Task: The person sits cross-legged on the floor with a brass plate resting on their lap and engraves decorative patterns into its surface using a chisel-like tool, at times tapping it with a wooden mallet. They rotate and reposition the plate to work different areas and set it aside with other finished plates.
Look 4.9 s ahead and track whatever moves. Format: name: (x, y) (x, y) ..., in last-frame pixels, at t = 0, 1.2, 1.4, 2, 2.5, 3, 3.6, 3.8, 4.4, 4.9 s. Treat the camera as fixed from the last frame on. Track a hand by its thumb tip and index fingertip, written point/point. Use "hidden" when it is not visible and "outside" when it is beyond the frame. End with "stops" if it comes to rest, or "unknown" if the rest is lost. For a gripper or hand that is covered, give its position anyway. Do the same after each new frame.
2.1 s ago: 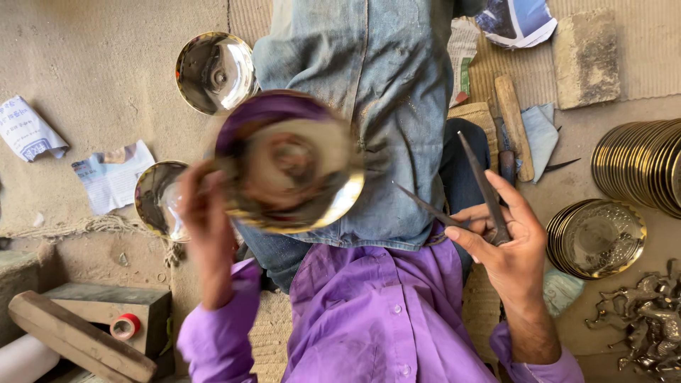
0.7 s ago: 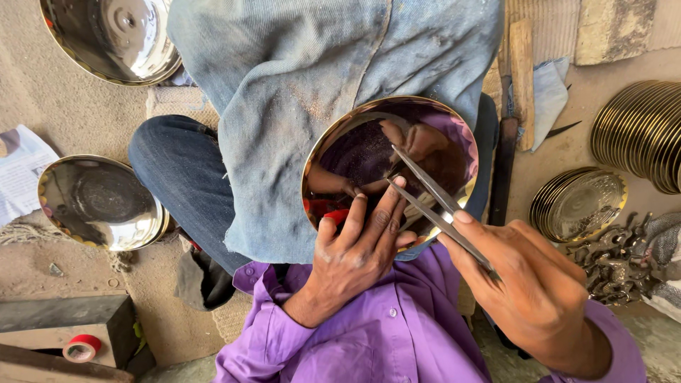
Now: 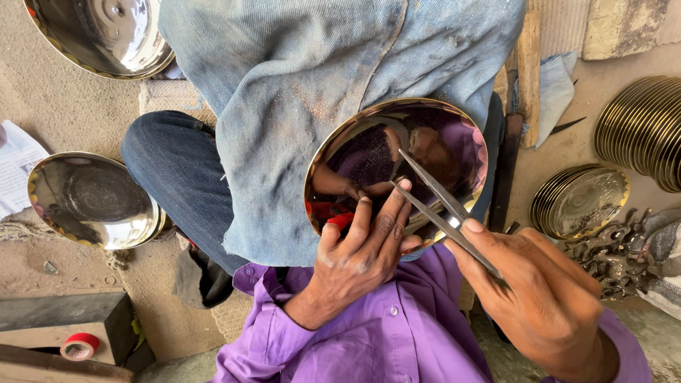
shiny brass plate: (396, 176) (384, 167) (384, 167) (384, 167) (384, 167) (384, 167) (384, 167) (384, 167) (392, 172) (394, 173)
metal divider compass tool: (452, 221) (390, 179) (372, 173) (380, 169) (370, 157) (382, 160) (391, 142) (401, 150) (442, 219) (447, 213)
flat wooden mallet stick: (529, 72) (529, 72) (529, 72) (564, 71) (459, 173) outside (552, 104) (538, 100) stops
left hand: (417, 232)/(403, 194) (382, 200)/(404, 175) (378, 186)/(401, 168) (380, 188)/(404, 176) (377, 178)/(398, 166) (382, 181)/(406, 166) (399, 180)/(410, 161) (386, 189)/(414, 162) (399, 225)/(403, 196) (403, 225)/(403, 196)
right hand: (453, 247)/(479, 218) (485, 300)/(548, 229) (637, 99)/(656, 95) (570, 77)/(585, 95) (514, 297)/(587, 261) (653, 311)/outside (587, 124)/(665, 76) (467, 282)/(501, 232) (452, 263)/(449, 211) (460, 257)/(455, 214)

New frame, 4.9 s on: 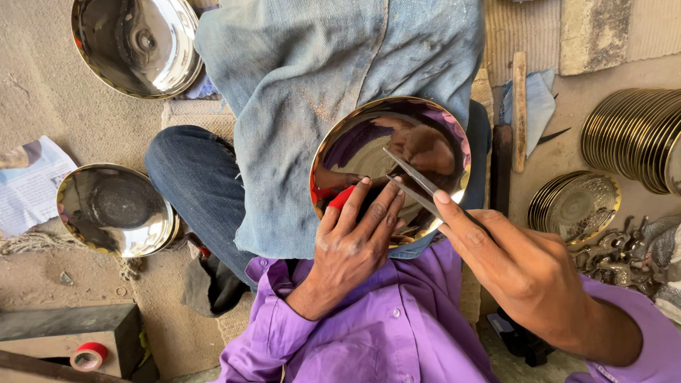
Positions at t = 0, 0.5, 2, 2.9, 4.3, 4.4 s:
metal divider compass tool: (436, 197) (434, 197) (433, 203) (436, 209) stops
right hand: (451, 238)/(442, 194) (450, 239)/(441, 195) (459, 239)/(443, 207) (463, 249)/(452, 215) (462, 259)/(447, 220) (462, 260)/(447, 220)

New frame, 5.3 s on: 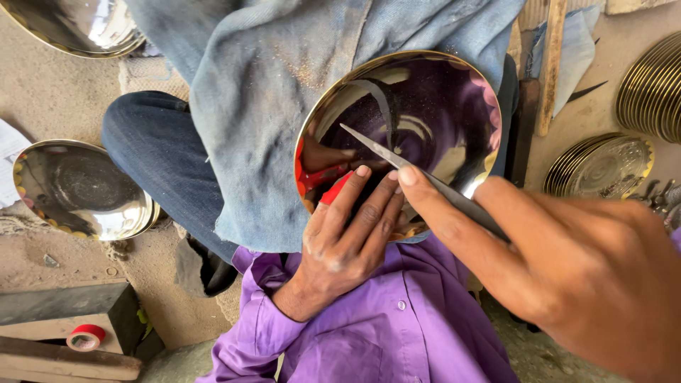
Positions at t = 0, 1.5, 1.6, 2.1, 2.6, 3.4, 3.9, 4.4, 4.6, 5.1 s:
shiny brass plate: (398, 147) (410, 241) (410, 241) (410, 241) (410, 241) (403, 230) (397, 191) (386, 210) (380, 199) (381, 211)
metal divider compass tool: (426, 179) (336, 134) (343, 137) (343, 134) (392, 125) (376, 143) (377, 115) (410, 119) (419, 137) (429, 145)
left hand: (388, 207)/(399, 182) (386, 164)/(409, 136) (388, 171)/(407, 153) (387, 173)/(412, 156) (385, 167)/(398, 159) (336, 192)/(346, 174) (309, 132)/(301, 121) (314, 126)/(292, 119) (309, 109)/(301, 108) (321, 122)/(301, 111)
right hand: (486, 231)/(424, 178) (295, 324)/(189, 204) (304, 344)/(210, 180) (392, 346)/(363, 133) (351, 263)/(347, 144) (436, 143)/(360, 122) (440, 144)/(376, 93) (436, 180)/(405, 95) (437, 191)/(414, 94) (436, 189)/(427, 94)

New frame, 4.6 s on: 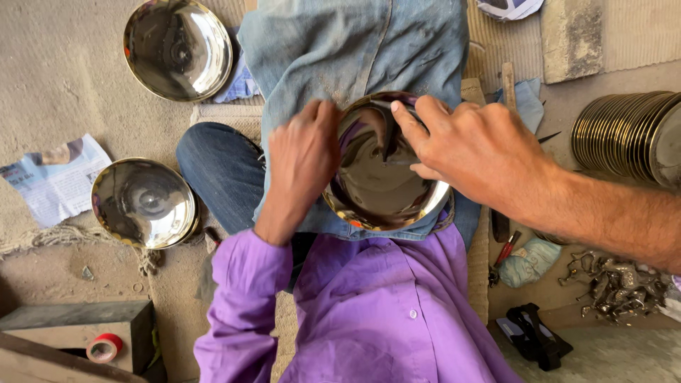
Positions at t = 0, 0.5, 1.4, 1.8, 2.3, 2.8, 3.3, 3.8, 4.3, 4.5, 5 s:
shiny brass plate: (385, 161) (386, 160) (391, 156) (387, 156) (386, 160) (389, 161) (391, 161) (393, 158) (391, 158) (395, 153) (430, 199)
metal divider compass tool: (410, 130) (417, 137) (431, 136) (429, 140) (427, 143) (430, 144) (437, 150) (477, 173) (507, 203) (526, 197) (572, 182)
left hand: (335, 120)/(329, 121) (344, 123)/(330, 119) (334, 175)/(323, 189) (356, 96)/(349, 90) (330, 150)/(309, 154) (338, 203)/(325, 221) (330, 171)/(317, 189) (397, 200)/(383, 157) (396, 208)/(379, 170) (345, 178)/(324, 153) (335, 210)/(329, 187)
right hand: (425, 172)/(404, 99) (425, 173)/(412, 100) (426, 174)/(434, 100) (420, 180)/(431, 106) (418, 183)/(430, 112) (422, 187)/(436, 113) (422, 186)/(447, 117) (455, 191)/(495, 140) (486, 215)/(536, 168) (495, 206)/(555, 161) (567, 202)/(586, 161)

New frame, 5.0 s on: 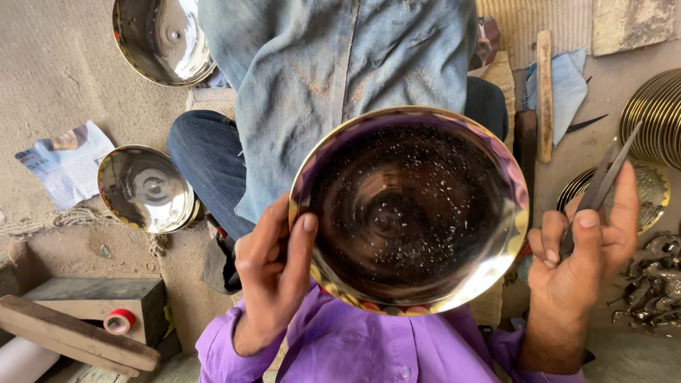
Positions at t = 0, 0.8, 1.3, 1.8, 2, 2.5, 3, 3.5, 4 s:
shiny brass plate: (409, 211) (173, 111) (146, 33) (160, 34) stops
shiny brass plate: (146, 189) (146, 189) (146, 189) (146, 189) (145, 194) (120, 202) (324, 167) (381, 142) (380, 141)
metal divider compass tool: (598, 189) (590, 192) (581, 185) (541, 192) (526, 196) (522, 199) (519, 225) (487, 203) (494, 204)
left hand: (307, 216)/(302, 190) (119, 149)/(133, 151) (125, 41)/(125, 46) (133, 204)/(97, 209) (137, 213)/(126, 224) (64, 212)/(66, 209) (242, 149)/(240, 144) (380, 197)/(367, 149) (395, 219)/(374, 163)
right hand: (586, 216)/(621, 164) (577, 210)/(617, 157) (566, 202)/(614, 147) (527, 213)/(569, 165) (514, 220)/(555, 170) (504, 223)/(554, 180) (501, 243)/(556, 208) (467, 218)/(518, 194) (474, 213)/(525, 188)

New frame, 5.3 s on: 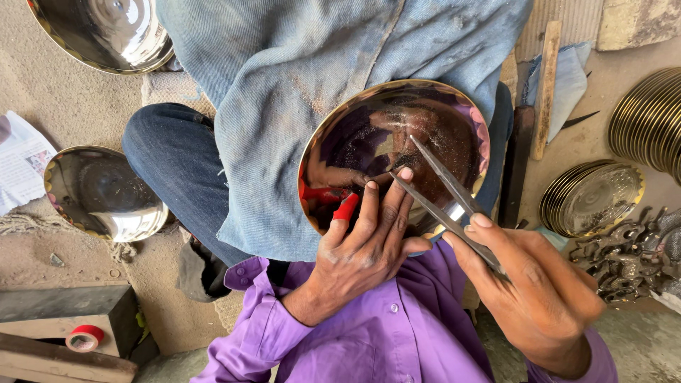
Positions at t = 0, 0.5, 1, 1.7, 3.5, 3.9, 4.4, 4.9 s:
shiny brass plate: (394, 162) (394, 162) (394, 161) (395, 161) (380, 156) stops
metal divider compass tool: (455, 209) (455, 208) (454, 207) (454, 207) (361, 170) (374, 171) (364, 145) (343, 142)
flat wooden mallet stick: (546, 90) (546, 90) (546, 90) (546, 90) (546, 90) (579, 80) (459, 115) (413, 155)
left hand: (430, 237)/(406, 181) (430, 236)/(408, 182) (428, 234)/(405, 182) (430, 235)/(406, 182) (386, 181)/(398, 173) (389, 180)/(405, 165) (376, 170)/(394, 154) (384, 165)/(395, 150)
right hand: (453, 238)/(483, 212) (452, 240)/(480, 213) (454, 239)/(482, 212) (451, 238)/(481, 210) (616, 41)/(612, 40) (596, 81)/(591, 83) (535, 273)/(624, 229) (537, 312)/(648, 290)

